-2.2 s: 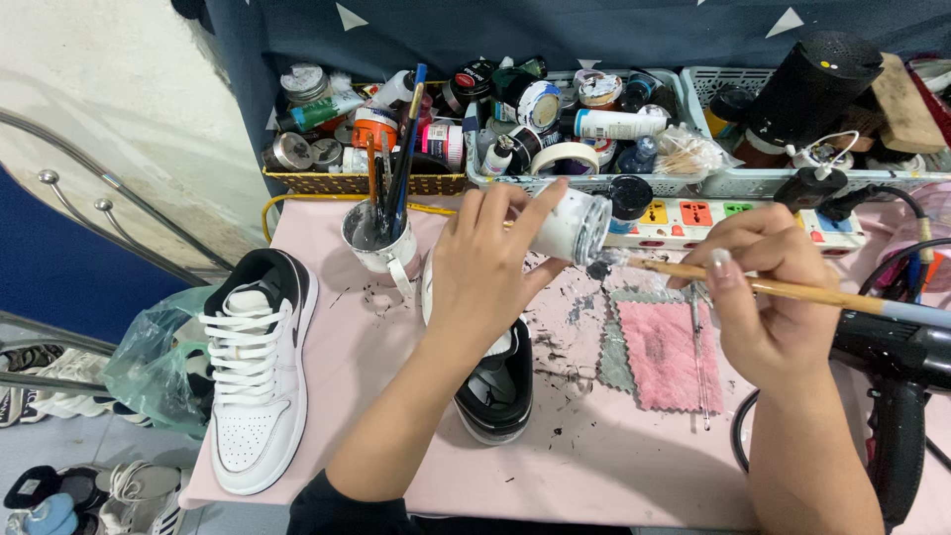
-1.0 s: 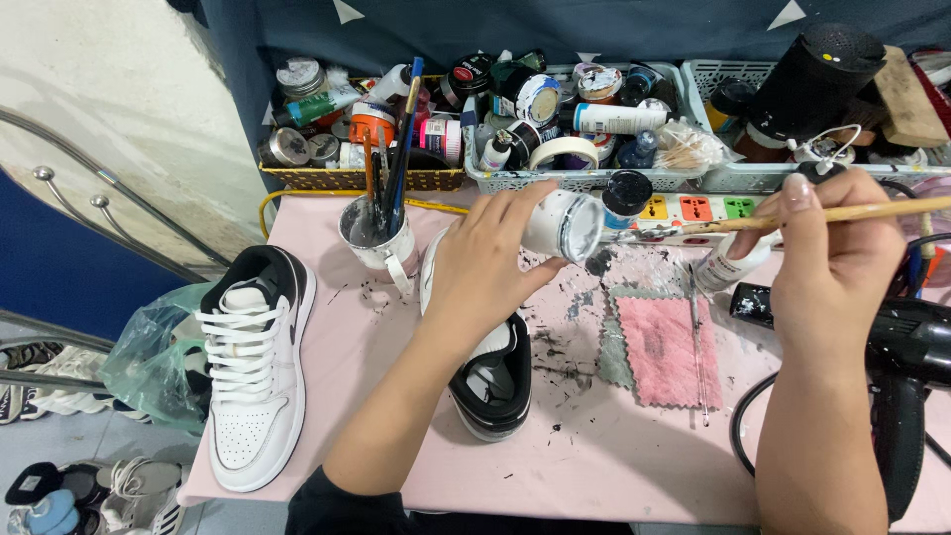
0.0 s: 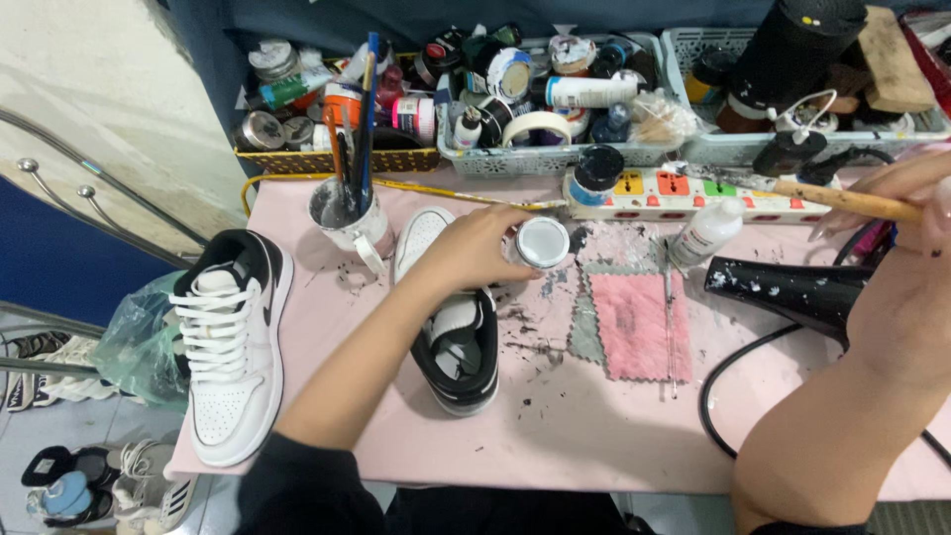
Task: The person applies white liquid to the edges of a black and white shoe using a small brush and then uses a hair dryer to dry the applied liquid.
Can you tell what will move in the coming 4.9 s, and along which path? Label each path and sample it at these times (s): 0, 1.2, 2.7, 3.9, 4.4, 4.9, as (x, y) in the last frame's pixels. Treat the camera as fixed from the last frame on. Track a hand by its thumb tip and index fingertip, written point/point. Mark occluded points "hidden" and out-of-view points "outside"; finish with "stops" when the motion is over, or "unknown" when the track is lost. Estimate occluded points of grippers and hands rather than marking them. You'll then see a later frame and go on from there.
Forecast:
small white paint jar: (538, 245) (567, 246) stops
wooden paintbrush with light blue end: (840, 198) (763, 230) (687, 334) (765, 332) (760, 305) (754, 301)
black and white sneaker: (450, 315) (441, 324) (474, 336) (477, 306) (474, 294) (465, 279)
left hand: (537, 278)/(530, 218) (424, 332)/(387, 303) (377, 333)/(408, 330) (383, 325)/(411, 311) (384, 319)/(412, 300) (383, 307)/(417, 296)
right hand: (936, 205)/(889, 236) (776, 214)/(767, 232) (613, 284)/(635, 256) (798, 294)/(728, 254) (716, 270)/(714, 281) (729, 265)/(704, 293)

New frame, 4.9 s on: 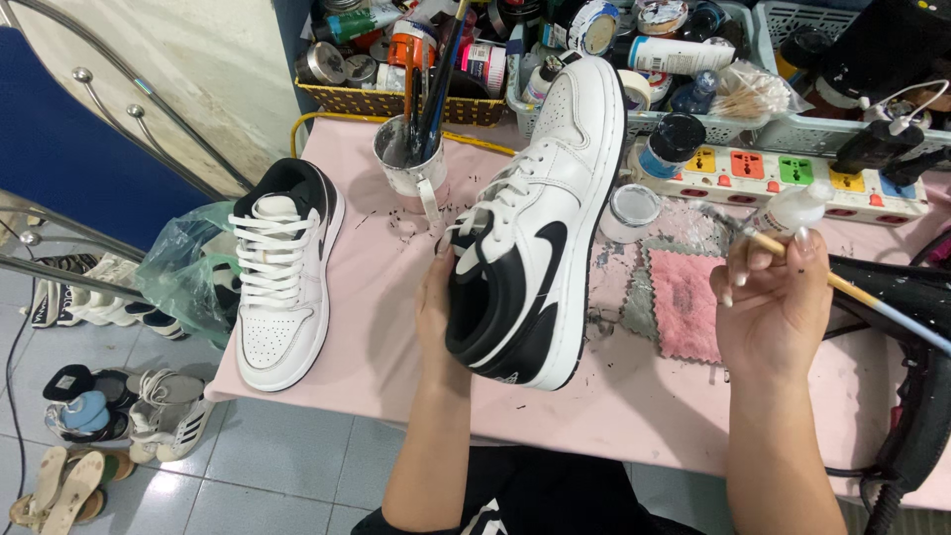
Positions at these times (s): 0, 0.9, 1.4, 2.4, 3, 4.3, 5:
wooden paintbrush with light blue end: (835, 279) (770, 362) (807, 321) (768, 340) (765, 336) (756, 338) (750, 347)
black and white sneaker: (535, 226) (571, 165) (586, 126) (595, 97) stops
left hand: (441, 249)/(474, 243) (446, 177)/(476, 173) (465, 106)/(497, 99) (457, 86)/(492, 82) (462, 82)/(500, 83) (457, 85)/(491, 74) (451, 90)/(482, 77)
right hand: (812, 241)/(779, 269) (755, 342)/(792, 334) (813, 307)/(837, 304) (772, 315)/(782, 344) (778, 314)/(802, 330) (751, 309)/(789, 355) (737, 309)/(751, 345)

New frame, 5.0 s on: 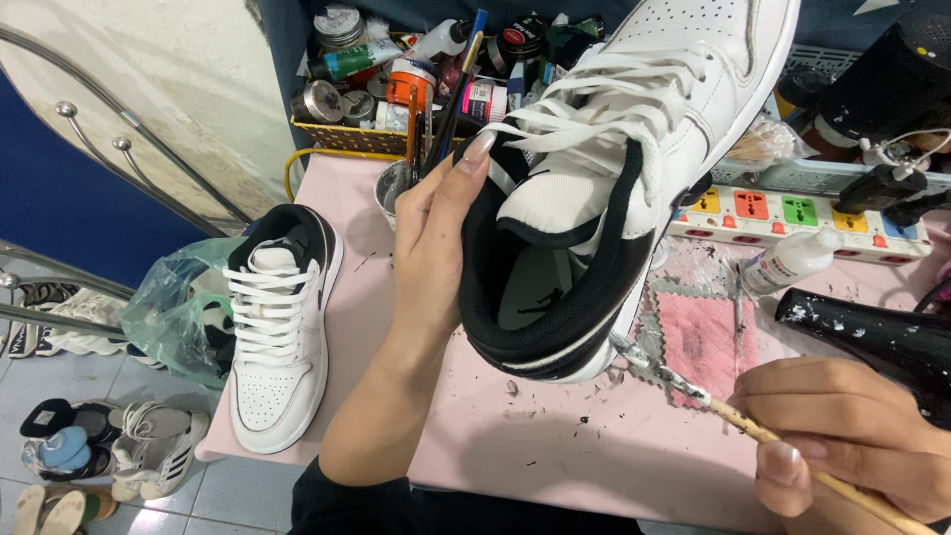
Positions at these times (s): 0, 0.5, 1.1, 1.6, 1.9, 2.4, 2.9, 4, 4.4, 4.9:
wooden paintbrush with light blue end: (788, 452) (774, 464) (800, 457) (866, 333) (864, 371) (826, 386) (812, 401) (823, 406) (813, 407) (806, 416)
black and white sneaker: (614, 172) (610, 170) (590, 158) (575, 141) (563, 141) (584, 156) (602, 177) (612, 183) stops
left hand: (464, 163)/(495, 144) (468, 155)/(506, 150) (452, 151)/(483, 134) (454, 166)/(465, 146) (429, 153)/(465, 143) (417, 175)/(445, 142) (429, 185)/(450, 152) (442, 186)/(464, 152) stops
right hand: (773, 410)/(786, 445) (766, 444)/(781, 467) (806, 427)/(815, 468) (899, 341)/(856, 344) (890, 378)/(838, 367) (836, 383)/(821, 377) (824, 413)/(839, 406) (834, 414)/(846, 407) (833, 395)/(851, 399) (810, 411)/(834, 420)

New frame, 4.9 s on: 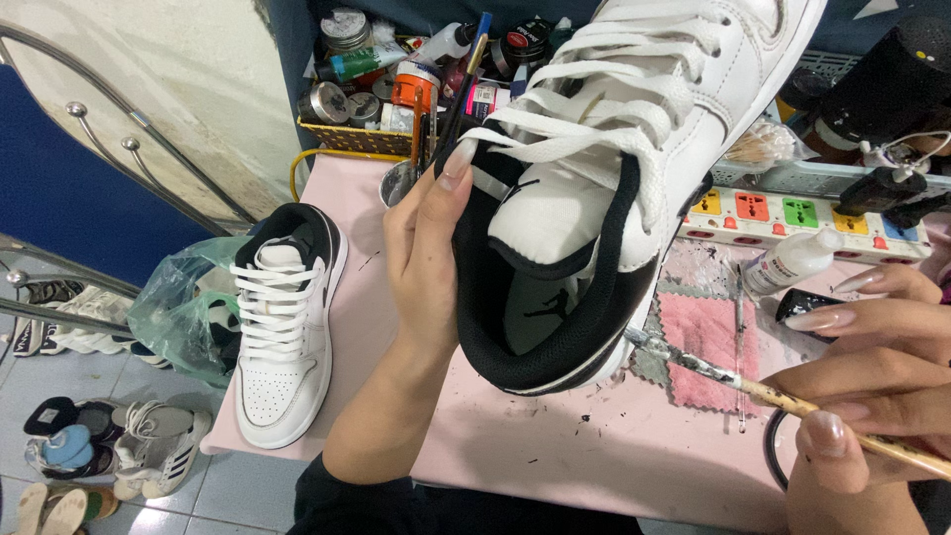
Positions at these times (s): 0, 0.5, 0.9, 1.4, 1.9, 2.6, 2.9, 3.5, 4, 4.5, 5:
wooden paintbrush with light blue end: (805, 412) (824, 411) (805, 412) (794, 430) (788, 448) (824, 408) (816, 409) (820, 424) (815, 410) (808, 419) (830, 412)
right hand: (809, 407)/(833, 417) (844, 403)/(856, 410) (811, 408)/(833, 426) (801, 425)/(807, 428) (797, 443)/(801, 452) (845, 407)/(849, 413) (840, 403)/(853, 405) (832, 415)/(842, 428) (821, 401)/(850, 416) (811, 410)/(828, 420) (842, 410)/(856, 416)

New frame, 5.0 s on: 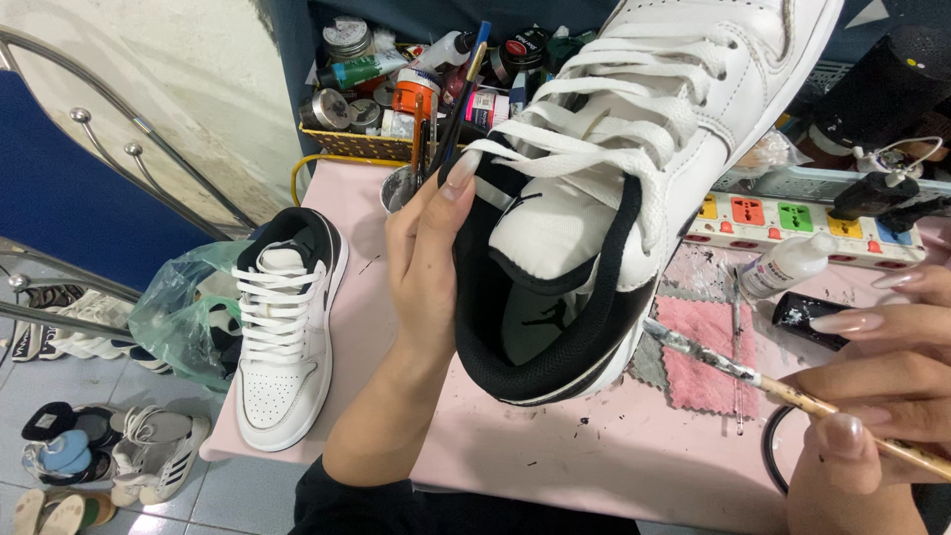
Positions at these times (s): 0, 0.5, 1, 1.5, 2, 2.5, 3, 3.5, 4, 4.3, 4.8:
wooden paintbrush with light blue end: (825, 412) (809, 410) (803, 414) (799, 421) (792, 427) (789, 434) (778, 441) (792, 455) (822, 422) (796, 440) (764, 452)
black and white sneaker: (621, 193) (621, 193) (620, 193) (619, 191) (616, 190) (613, 188) (608, 183) (603, 182) (608, 185) (601, 175) (594, 167)
left hand: (453, 199)/(467, 168) (451, 199)/(465, 168) (452, 196)/(466, 166) (452, 197)/(467, 168) (450, 198)/(465, 166) (444, 194)/(465, 162) (440, 194)/(459, 164) (433, 193)/(451, 164) (441, 204)/(451, 176) (427, 193)/(446, 167) (425, 190)/(445, 165)
right hand: (836, 409)/(851, 415) (811, 401)/(842, 426) (802, 419)/(824, 425) (797, 404)/(819, 424) (793, 423)/(806, 428) (792, 424)/(806, 443) (755, 422)/(756, 432) (800, 445)/(814, 457) (833, 423)/(845, 429) (791, 439)/(793, 445) (755, 440)/(798, 451)

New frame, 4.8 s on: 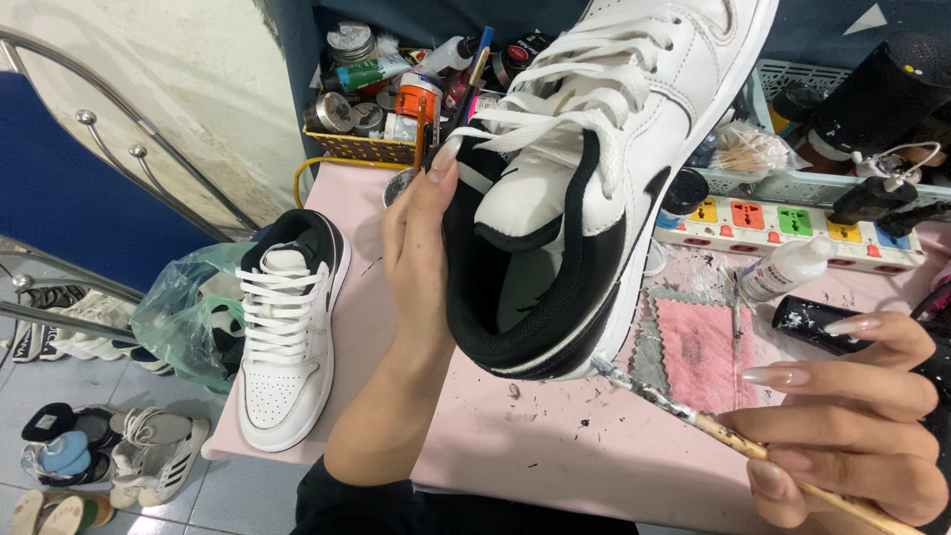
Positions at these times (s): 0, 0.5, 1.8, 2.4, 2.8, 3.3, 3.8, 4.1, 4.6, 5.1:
wooden paintbrush with light blue end: (761, 453) (744, 467) (812, 410) (799, 420) (796, 429) (823, 417) (796, 430) (798, 440) (816, 408) (797, 424)
black and white sneaker: (594, 171) (589, 166) (620, 195) stops
left hand: (427, 192)/(447, 167) (427, 173)/(456, 163) (441, 199)/(460, 174) stops
right hand: (752, 441)/(794, 452) (731, 452)/(780, 455) (799, 409)/(835, 412) (804, 416)/(817, 425) (797, 426)/(814, 432) (835, 419)/(847, 421) (798, 429)/(814, 441) (811, 439)/(822, 444) (820, 398)/(839, 413) (797, 425)/(802, 425)

